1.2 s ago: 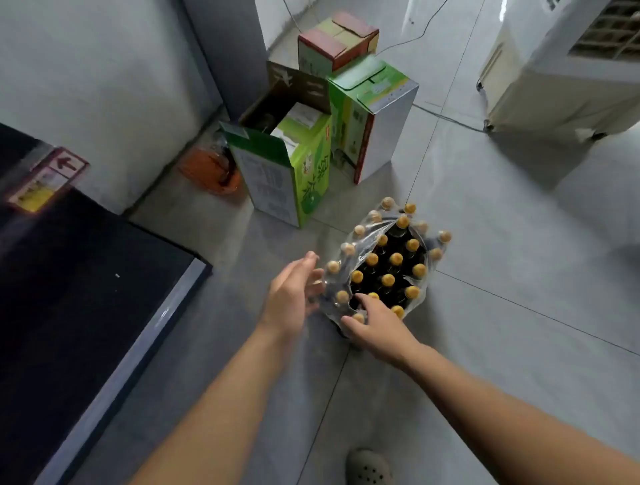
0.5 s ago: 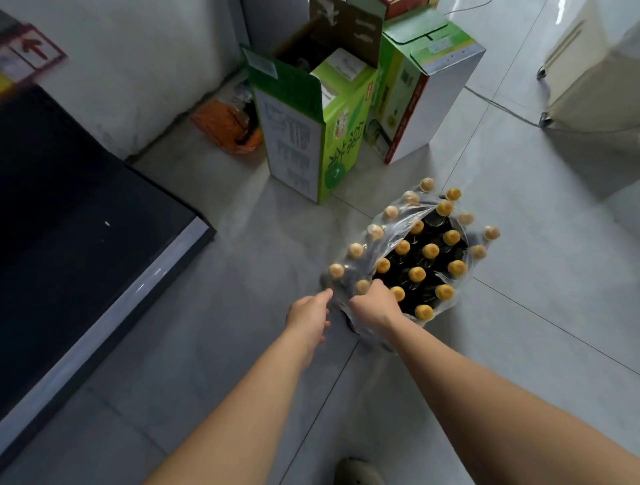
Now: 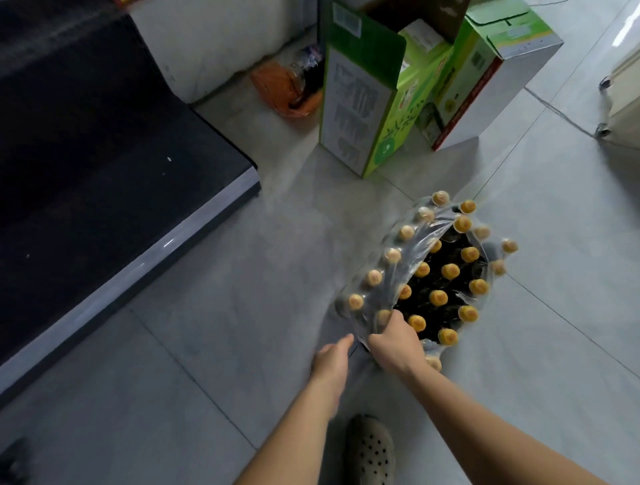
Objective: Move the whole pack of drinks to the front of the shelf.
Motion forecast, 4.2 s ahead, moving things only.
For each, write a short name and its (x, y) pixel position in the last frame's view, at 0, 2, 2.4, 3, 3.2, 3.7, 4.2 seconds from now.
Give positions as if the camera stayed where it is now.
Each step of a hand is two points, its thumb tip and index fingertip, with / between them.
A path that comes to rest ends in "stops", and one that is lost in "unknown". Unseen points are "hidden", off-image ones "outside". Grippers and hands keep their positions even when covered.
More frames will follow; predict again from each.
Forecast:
shrink-wrapped pack of cola bottles: (428, 282) hidden hidden outside stops

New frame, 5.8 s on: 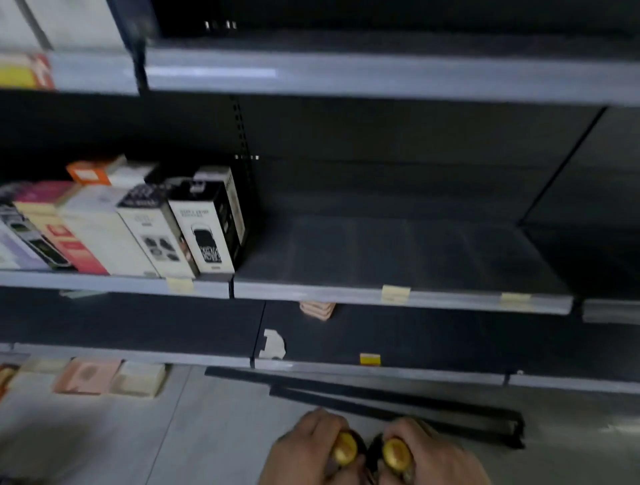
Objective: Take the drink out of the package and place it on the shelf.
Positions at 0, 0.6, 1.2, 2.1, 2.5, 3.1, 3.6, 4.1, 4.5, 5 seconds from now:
cola bottle with yellow cap: (392, 458) hidden hidden hidden hidden hidden hidden hidden outside outside

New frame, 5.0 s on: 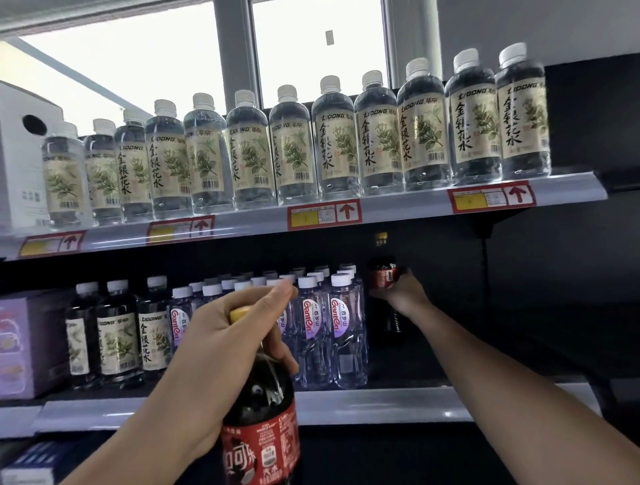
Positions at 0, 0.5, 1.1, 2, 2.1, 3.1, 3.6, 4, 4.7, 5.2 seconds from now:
cola bottle with yellow cap: (260, 425) (270, 425) (266, 419) (296, 400) (317, 393) (380, 371) (407, 286) (390, 296) (381, 292) (379, 297)
left hand: (293, 288)/(303, 305) (302, 294)/(305, 319) (296, 292)/(303, 300) (321, 264)/(334, 275) (336, 252)/(351, 270) (390, 225)/(386, 261) (289, 231)/(321, 254) (272, 260)/(305, 281) (246, 304)/(280, 323) (234, 336)/(271, 352)
right hand: (367, 294)/(393, 276) (365, 306)/(378, 292) (358, 312)/(374, 299) (360, 311)/(349, 288) (341, 355)/(327, 329) (330, 404)/(365, 315) (387, 308)/(398, 263) (376, 305)/(388, 276) (371, 293)/(376, 279) (392, 291)/(414, 267)

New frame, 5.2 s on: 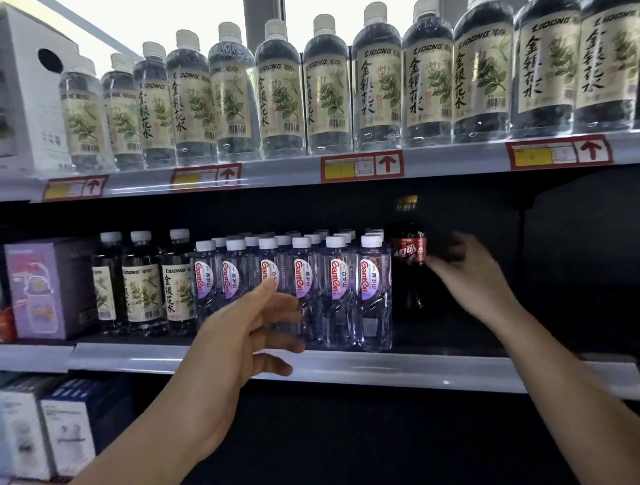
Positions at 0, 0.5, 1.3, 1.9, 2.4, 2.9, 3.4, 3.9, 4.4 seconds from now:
left hand: (268, 285)/(302, 306) (227, 379)/(255, 384) outside outside outside outside unknown
right hand: (424, 255)/(449, 232) (359, 438)/(348, 406) outside outside outside outside outside unknown

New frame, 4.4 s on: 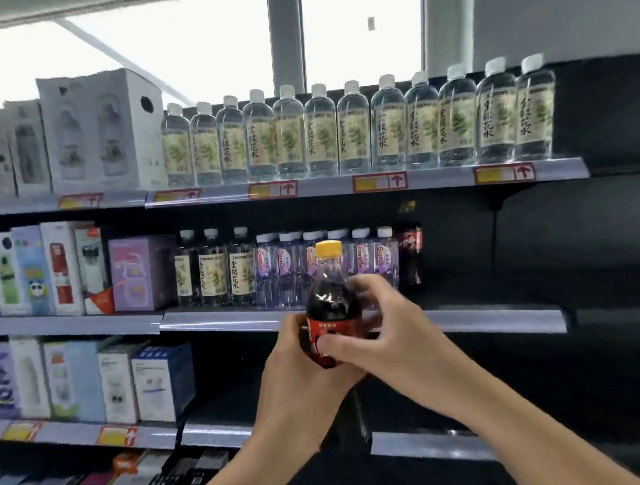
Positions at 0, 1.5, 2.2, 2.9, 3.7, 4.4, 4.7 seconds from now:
cola bottle with yellow cap: (336, 342) (418, 246) stops
left hand: (373, 355)/(333, 318) (379, 291)/(366, 282) (375, 301)/(366, 292) (254, 435)/(260, 419) outside outside outside
right hand: (314, 340)/(333, 279) (410, 243)/(415, 227) (418, 239)/(432, 221) (297, 448)/(289, 428) outside outside outside

